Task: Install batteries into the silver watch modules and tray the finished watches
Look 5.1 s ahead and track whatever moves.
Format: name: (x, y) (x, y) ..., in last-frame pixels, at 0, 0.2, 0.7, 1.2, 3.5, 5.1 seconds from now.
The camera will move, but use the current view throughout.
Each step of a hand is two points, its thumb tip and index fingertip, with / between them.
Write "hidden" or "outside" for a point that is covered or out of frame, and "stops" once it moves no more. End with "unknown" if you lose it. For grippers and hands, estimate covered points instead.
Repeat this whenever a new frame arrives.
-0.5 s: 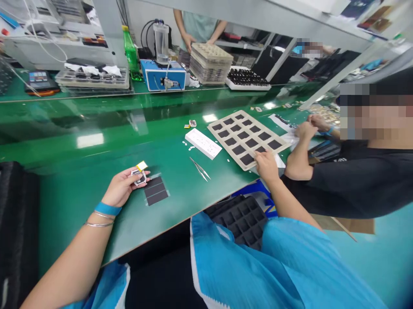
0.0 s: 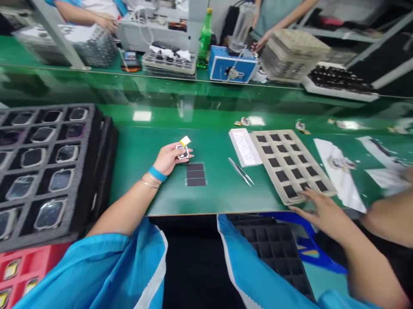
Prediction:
right hand: (292, 203)/(297, 193) (251, 169)/(249, 161) (192, 148)/(188, 147) (188, 152)/(183, 147) unknown

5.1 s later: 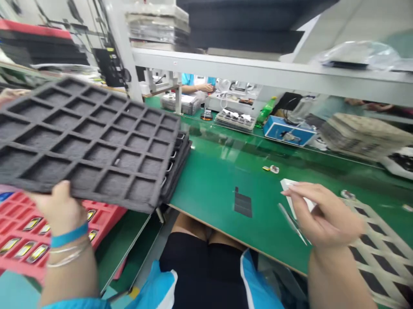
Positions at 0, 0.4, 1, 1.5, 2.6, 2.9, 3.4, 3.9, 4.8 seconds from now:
silver watch module with battery: (274, 169) (274, 169) (271, 164) (241, 181) (240, 176) stops
right hand: (287, 193)/(284, 189) (301, 164)/(297, 163) (265, 168)/(266, 161) (244, 186)/(244, 175) (246, 180)/(244, 180) (247, 180)/(245, 179) (247, 181)/(247, 181) (246, 182)/(247, 183) (269, 177)/(267, 179)

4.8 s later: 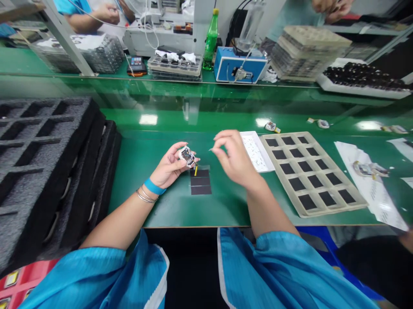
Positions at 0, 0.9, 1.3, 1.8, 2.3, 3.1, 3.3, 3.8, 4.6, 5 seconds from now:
silver watch module with battery: (187, 156) (184, 155) (193, 163) (191, 166) (184, 152) (184, 157) (188, 161) (190, 164) (193, 163) (189, 160)
left hand: (189, 162)/(187, 145) (185, 160)/(184, 147) (193, 165)/(196, 154) (195, 163)/(195, 160) (184, 149)/(184, 145) (186, 153)/(185, 150) (191, 157)/(191, 153) (193, 160)/(195, 157) (193, 166)/(197, 155) (188, 161)/(193, 152)
right hand: (214, 148)/(214, 151) (200, 165)/(194, 160) (201, 157)/(199, 148) (195, 157)/(190, 150) (191, 165)/(191, 164) (194, 162)/(195, 165) (193, 162)/(197, 164) (189, 164)/(195, 162) (197, 156)/(197, 157) (191, 163)/(186, 165)

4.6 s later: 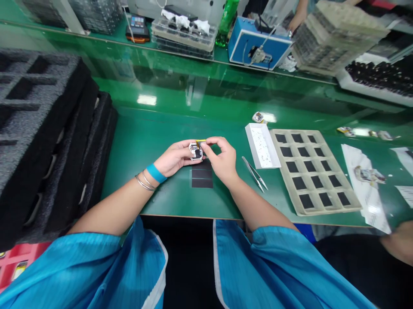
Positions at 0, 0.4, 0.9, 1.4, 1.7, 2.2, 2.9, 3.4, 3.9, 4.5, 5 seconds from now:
silver watch module with battery: (196, 151) (192, 148) (195, 147) (185, 137) (37, 122) (30, 122) (18, 122) stops
silver watch module with battery: (259, 118) (259, 118) (259, 118) (259, 118) (255, 109) (251, 99) (238, 156) (237, 149) (237, 147) hidden (232, 149)
left hand: (198, 154)/(203, 144) (192, 149)/(198, 140) (202, 150)/(200, 139) (182, 145)/(184, 124) unknown
right hand: (203, 144)/(203, 145) (196, 151)/(190, 153) (195, 153)/(194, 134) (209, 133)/(212, 117) (234, 109)/(244, 112) (240, 111)/(249, 93) (200, 151)/(197, 149) (200, 152)/(196, 152) (201, 151)/(196, 151) (234, 134)/(230, 134) (207, 145)/(204, 148)

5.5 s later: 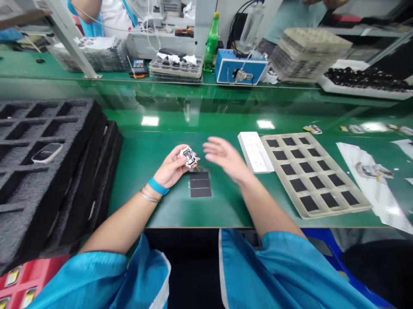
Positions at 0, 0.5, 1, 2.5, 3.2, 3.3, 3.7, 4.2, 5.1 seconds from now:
silver watch module with battery: (189, 157) (190, 159) (191, 158) (187, 155) (197, 167) (198, 170) (183, 157) stops
sheet of black adhesive pads: (200, 185) (200, 185) (200, 185) (200, 185) (200, 185) (200, 185) (200, 185) (188, 176) (188, 177)
left hand: (188, 156)/(187, 147) (189, 157)/(190, 150) (193, 161)/(190, 150) (189, 151)/(188, 145) (198, 164)/(201, 159) (200, 167)/(202, 162) (186, 154)/(186, 151) stops
right hand: (211, 154)/(210, 141) (206, 161)/(202, 150) (202, 160)/(201, 158) (195, 161)/(191, 153) (201, 162)/(199, 154) (199, 161)/(196, 154) (198, 162)/(193, 154) (197, 165)/(194, 164) (195, 163)/(195, 165)

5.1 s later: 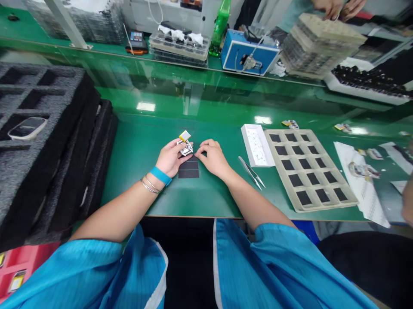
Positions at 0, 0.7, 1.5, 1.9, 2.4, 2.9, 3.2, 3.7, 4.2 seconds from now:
silver watch module with battery: (186, 149) (191, 154) (190, 155) (193, 156) (194, 157) (192, 152) (194, 150) (194, 151) (79, 186)
left hand: (188, 144)/(187, 139) (194, 149)/(196, 143) (196, 151)/(198, 148) (198, 151)/(199, 147) (200, 156)/(200, 149) (192, 148)/(196, 143) (198, 150)/(198, 141) (202, 152)/(198, 143) (73, 195)/(77, 139)
right hand: (196, 154)/(196, 156) (195, 152)/(202, 151) (194, 158)/(199, 154) (195, 152)/(201, 144) (198, 148)/(198, 148) (195, 154)/(191, 155) (193, 155)/(192, 139) (192, 155)/(191, 140) (203, 145)/(206, 128)

